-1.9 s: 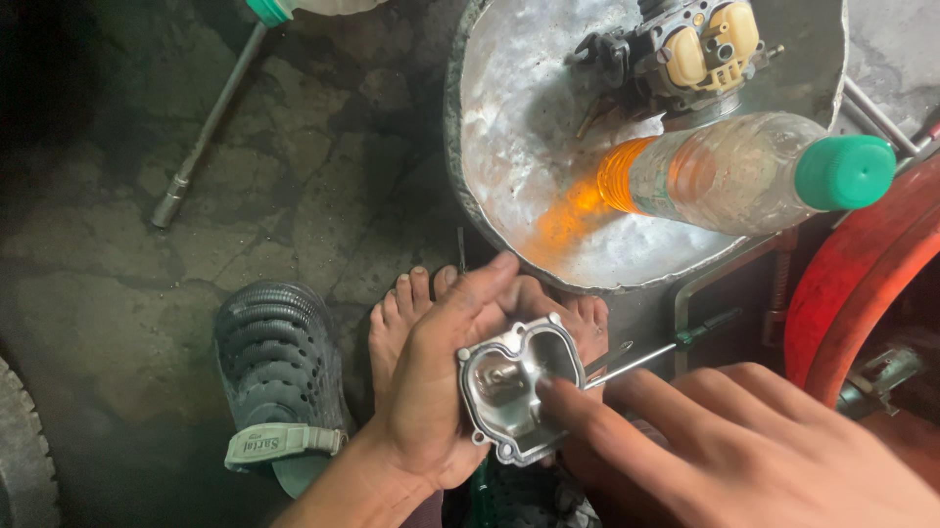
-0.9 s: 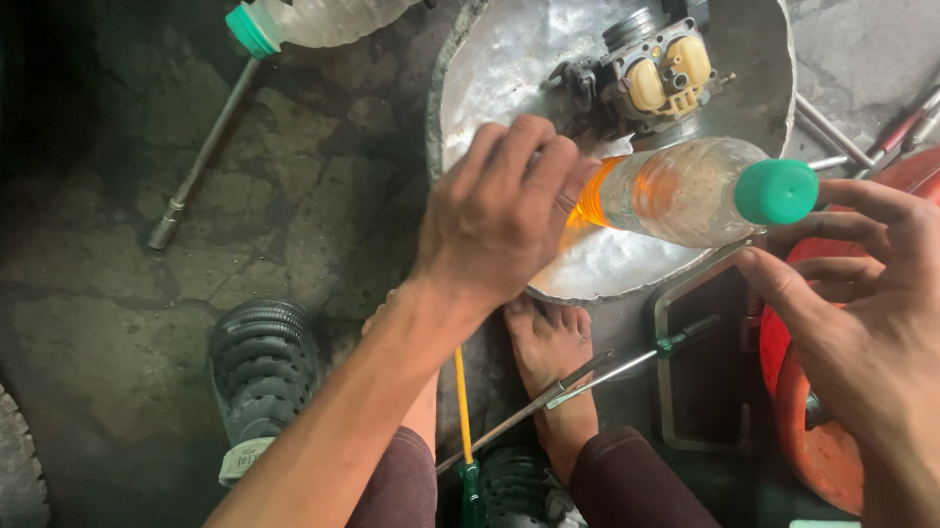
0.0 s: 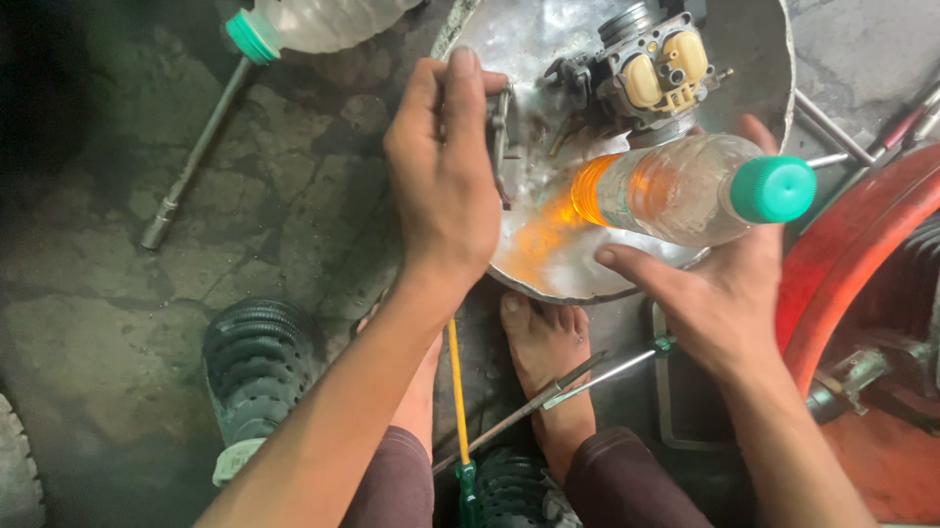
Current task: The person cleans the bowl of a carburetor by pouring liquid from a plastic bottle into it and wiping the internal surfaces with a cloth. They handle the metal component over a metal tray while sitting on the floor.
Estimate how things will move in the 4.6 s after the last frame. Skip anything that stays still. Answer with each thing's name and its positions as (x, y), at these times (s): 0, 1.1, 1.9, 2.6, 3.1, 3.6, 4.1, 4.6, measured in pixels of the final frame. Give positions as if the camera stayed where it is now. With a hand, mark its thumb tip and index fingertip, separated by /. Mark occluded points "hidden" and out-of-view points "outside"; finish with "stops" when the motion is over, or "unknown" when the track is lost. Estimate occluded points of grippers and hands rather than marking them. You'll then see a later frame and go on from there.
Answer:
metal carburetor float bowl: (501, 147) (542, 194) (561, 206) (567, 227) (563, 222) (565, 215) (568, 222) (560, 211)
green-capped plastic bottle of orange liquid: (680, 191) (758, 376) (756, 397) (748, 406) (747, 409) (748, 405) (754, 394) (760, 396)
left hand: (481, 66)/(499, 105) (464, 38)/(577, 146) (495, 44)/(602, 165) (526, 43)/(616, 203) (554, 60)/(623, 203) (537, 9)/(616, 192) (536, 37)/(612, 199) (520, 41)/(588, 179)
right hand: (610, 261)/(742, 135) (556, 285)/(589, 247) (541, 298)/(561, 264) (530, 309)/(540, 278) (524, 313)/(528, 284) (521, 317)/(520, 290) stops

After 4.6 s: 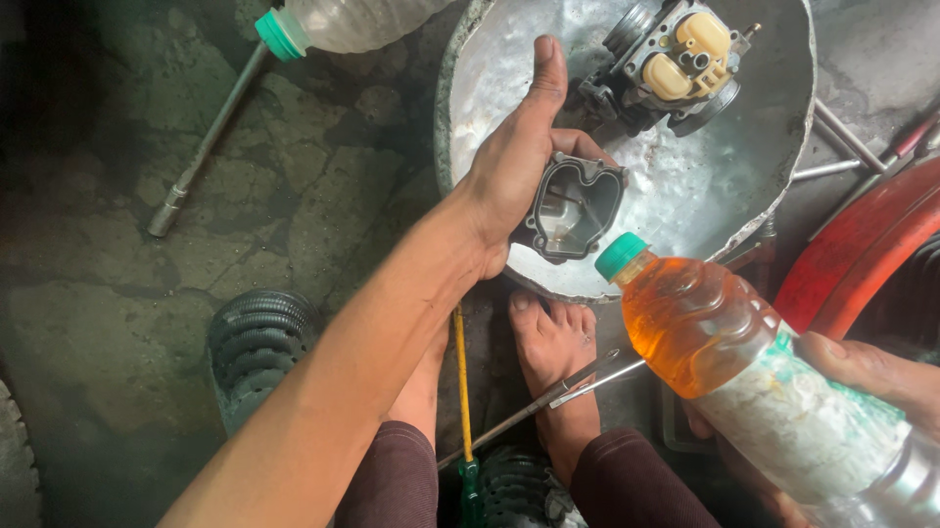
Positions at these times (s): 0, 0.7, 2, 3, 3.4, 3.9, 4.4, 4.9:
metal carburetor float bowl: (574, 207) (600, 213) (573, 195) (591, 228) (590, 230) (579, 219) (569, 220) (566, 223)
green-capped plastic bottle of orange liquid: (768, 396) (768, 368) (739, 419) (746, 427) (749, 423) (712, 423) (808, 389) (720, 347)
left hand: (540, 36)/(602, 176) (663, 208)/(598, 189) (502, 23)/(625, 166) (581, 29)/(644, 215) (584, 27)/(649, 214) (541, 26)/(627, 190) (507, 50)/(609, 181) (497, 67)/(609, 180)
right hand: (524, 319)/(524, 289) (815, 389)/(722, 338) (780, 390)/(703, 379) (803, 382)/(729, 379) (801, 386)/(738, 375) (761, 423)/(729, 378) (741, 394)/(815, 358) (644, 359)/(698, 326)

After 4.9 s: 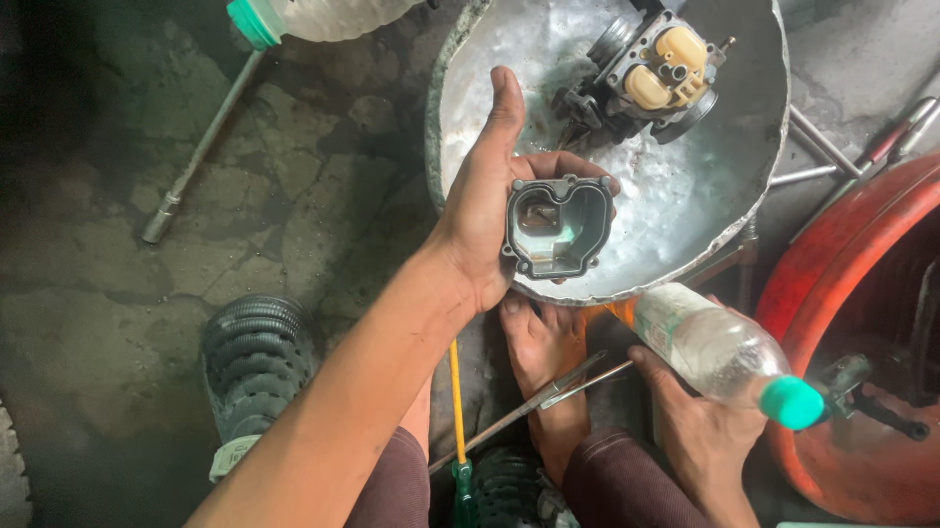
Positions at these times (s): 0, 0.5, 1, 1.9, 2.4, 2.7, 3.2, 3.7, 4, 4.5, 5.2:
metal carburetor float bowl: (558, 227) (539, 241) (573, 311) (603, 357) (607, 354) (601, 356) (601, 361) (595, 368) (596, 375) (592, 377) (582, 391)
left hand: (491, 76)/(600, 185) (478, 109)/(583, 195) (522, 184)/(631, 291) (535, 211)/(633, 322) (549, 213)/(638, 313) (546, 216)/(633, 327) (551, 216)/(630, 337) (551, 225)/(621, 344) (557, 228)/(626, 352) (554, 232)/(618, 357) (559, 243)/(609, 372)
right hand: (636, 362)/(688, 328) (613, 474)/(595, 441) outside/(649, 473) (604, 487)/(602, 354) (633, 452)/(623, 338) (638, 456)/(606, 335) (624, 472)/(603, 344) (635, 482)/(600, 367) (631, 480)/(609, 368) (633, 473)/(598, 368) (627, 487)/(590, 380)

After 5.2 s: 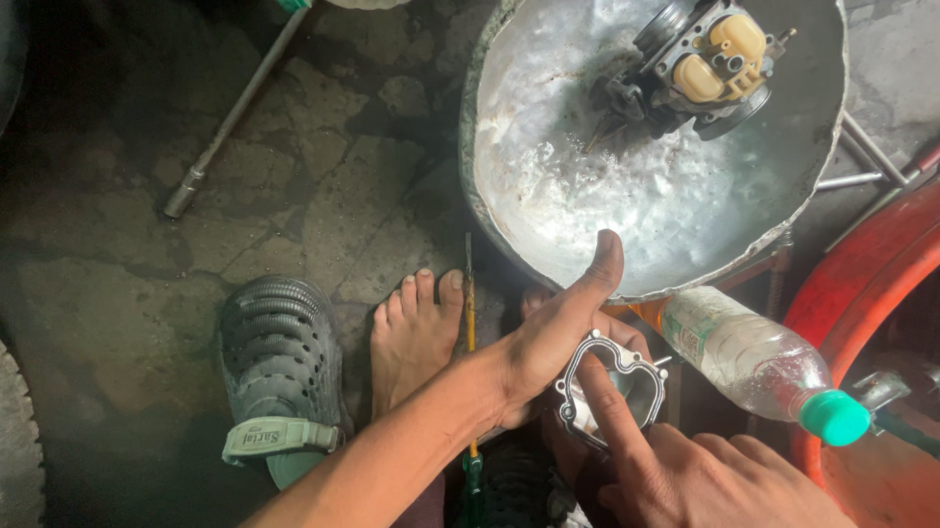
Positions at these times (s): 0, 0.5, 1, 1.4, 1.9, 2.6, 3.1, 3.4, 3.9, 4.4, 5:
metal carburetor float bowl: (611, 390) (601, 390) (599, 385) (595, 390) (587, 395) (598, 353) (603, 313) (603, 295) (567, 275) (583, 297) (572, 287)
left hand: (597, 235)/(638, 372) (589, 232)/(629, 372) (584, 230)/(630, 375) (581, 237)/(621, 380) (586, 239)/(612, 389) (577, 209)/(647, 338) (565, 154)/(651, 297) (550, 156)/(635, 269) (456, 136)/(589, 226) (502, 183)/(614, 255) (466, 147)/(600, 242)
right hand: (644, 489)/(611, 378) (645, 480)/(601, 384) (643, 482)/(590, 394) (640, 476)/(593, 394) (646, 498)/(581, 407) (663, 510)/(608, 403) (640, 481)/(616, 354) (553, 502)/(571, 338) (554, 514)/(562, 295) (543, 491)/(575, 307) (539, 508)/(557, 322)

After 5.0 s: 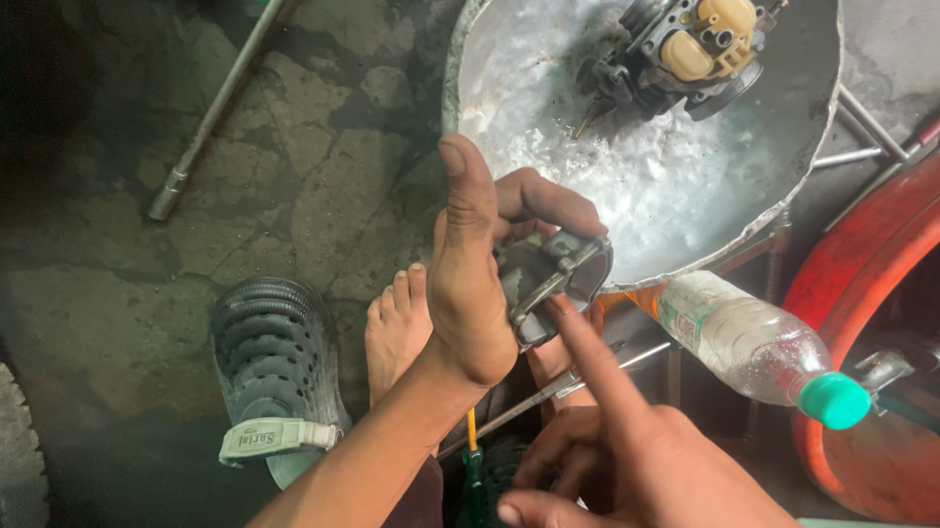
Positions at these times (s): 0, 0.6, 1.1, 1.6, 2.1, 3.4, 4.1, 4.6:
metal carburetor float bowl: (554, 282) (559, 303) (563, 293) (559, 279) (561, 288) (623, 353) (612, 395) (602, 409)
left hand: (436, 141)/(583, 233) (469, 177)/(591, 284) (472, 159)/(596, 269) (437, 128)/(590, 232) (460, 143)/(589, 239) (564, 196)/(663, 306) (586, 243)/(645, 378) (586, 251)/(631, 389)
right hand: (531, 504)/(546, 315) (561, 478)/(551, 347) (547, 442)/(545, 328) (539, 451)/(542, 309) (526, 485)/(534, 314) (628, 475)/(614, 350) (653, 511)/(603, 388) (676, 459)/(610, 391)

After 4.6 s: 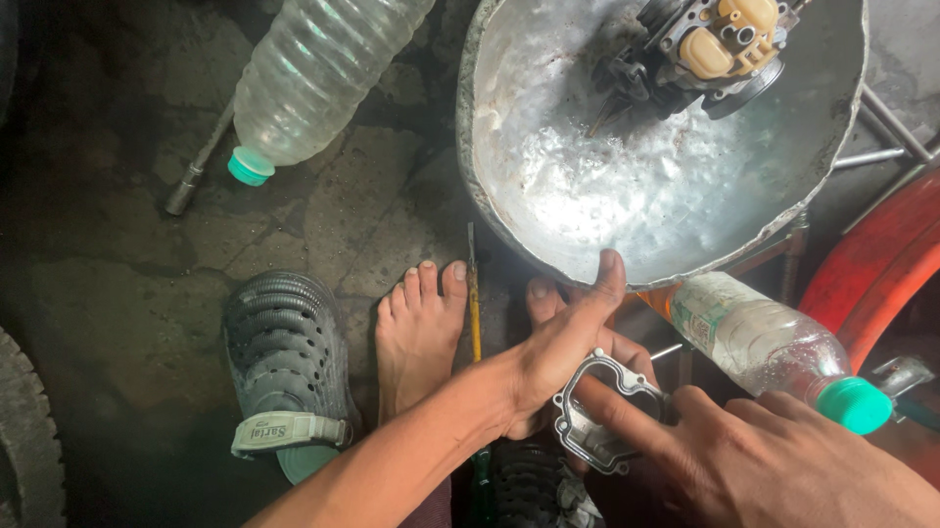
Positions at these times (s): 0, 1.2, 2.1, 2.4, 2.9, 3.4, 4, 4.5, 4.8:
metal carburetor float bowl: (609, 412) (608, 392) (617, 370) (617, 366) (615, 338) (598, 332) (602, 322) (592, 297) (597, 291)
left hand: (595, 252)/(639, 392) (588, 240)/(634, 371) (589, 219)/(625, 350) (573, 215)/(625, 336) (543, 208)/(624, 299) (529, 189)/(612, 282) (521, 168)/(642, 285) (495, 164)/(632, 272) (506, 198)/(627, 264)
right hand: (684, 463)/(617, 393) (643, 450)/(586, 382) (598, 428)/(598, 353) (603, 480)/(596, 368) (566, 499)/(603, 336) (659, 483)/(646, 357) (653, 473)/(652, 334) (626, 470)/(623, 341) (637, 463)/(622, 333)

